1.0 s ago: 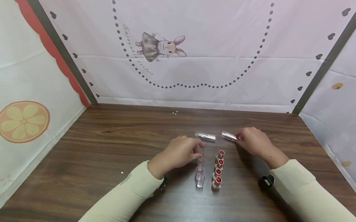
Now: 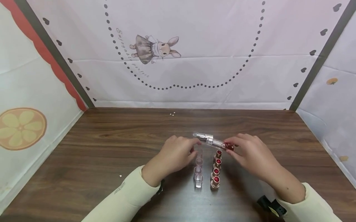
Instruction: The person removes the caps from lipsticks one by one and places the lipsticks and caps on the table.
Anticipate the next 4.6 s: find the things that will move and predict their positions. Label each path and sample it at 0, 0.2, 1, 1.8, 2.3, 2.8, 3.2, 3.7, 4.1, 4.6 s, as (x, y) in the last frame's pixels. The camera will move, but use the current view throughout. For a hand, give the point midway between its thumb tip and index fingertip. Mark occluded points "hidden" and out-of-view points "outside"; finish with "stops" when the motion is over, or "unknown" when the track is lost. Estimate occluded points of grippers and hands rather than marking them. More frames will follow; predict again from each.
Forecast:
red lipstick in metallic tube: (224, 145) (223, 147) (217, 156) stops
clear lipstick cap: (212, 142) (211, 144) (208, 154) stops
left hand: (191, 146) (190, 139) (206, 155) stops
right hand: (217, 147) (215, 149) (211, 158) stops

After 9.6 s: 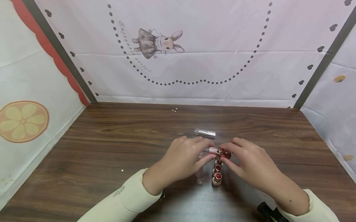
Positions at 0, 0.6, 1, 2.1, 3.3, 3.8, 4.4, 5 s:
red lipstick in metallic tube: (221, 152) (221, 151) (222, 151) (222, 150) (223, 147) (226, 143) stops
clear lipstick cap: (209, 150) (209, 149) (208, 149) (207, 147) (205, 145) (202, 138) (200, 135) (201, 135)
left hand: (207, 151) (207, 150) (207, 150) (207, 148) (204, 145) (200, 140) (198, 137) (198, 137)
right hand: (213, 154) (213, 154) (213, 154) (213, 152) (215, 150) (218, 146) stops

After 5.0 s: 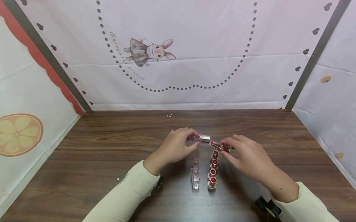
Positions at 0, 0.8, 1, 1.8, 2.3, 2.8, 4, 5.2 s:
clear lipstick cap: (195, 139) (196, 146) (197, 147) stops

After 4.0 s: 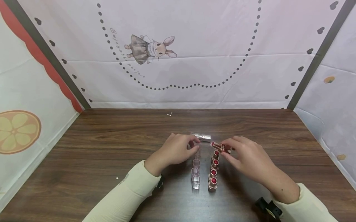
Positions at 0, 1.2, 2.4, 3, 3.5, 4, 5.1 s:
red lipstick in metallic tube: (205, 138) (205, 138) (205, 138) (205, 138) (204, 138) (205, 138) (192, 130)
clear lipstick cap: (197, 136) (197, 136) (197, 136) (197, 136) (198, 137) (198, 137) (186, 131)
left hand: (193, 145) (191, 142) (189, 142) (185, 135) (193, 136) (195, 137) (182, 131)
right hand: (213, 149) (212, 150) (209, 153) (209, 152) (212, 149) (213, 149) (215, 141)

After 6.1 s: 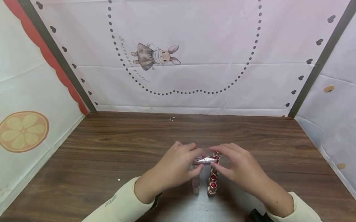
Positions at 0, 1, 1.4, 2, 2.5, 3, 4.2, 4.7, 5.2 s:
left hand: (197, 160) (199, 166) (199, 166) (199, 167) (199, 167) (200, 167) (199, 166) (198, 166) (196, 163)
right hand: (203, 156) (201, 167) (200, 167) (200, 167) (199, 168) (200, 167) (201, 166) (203, 165) (205, 162)

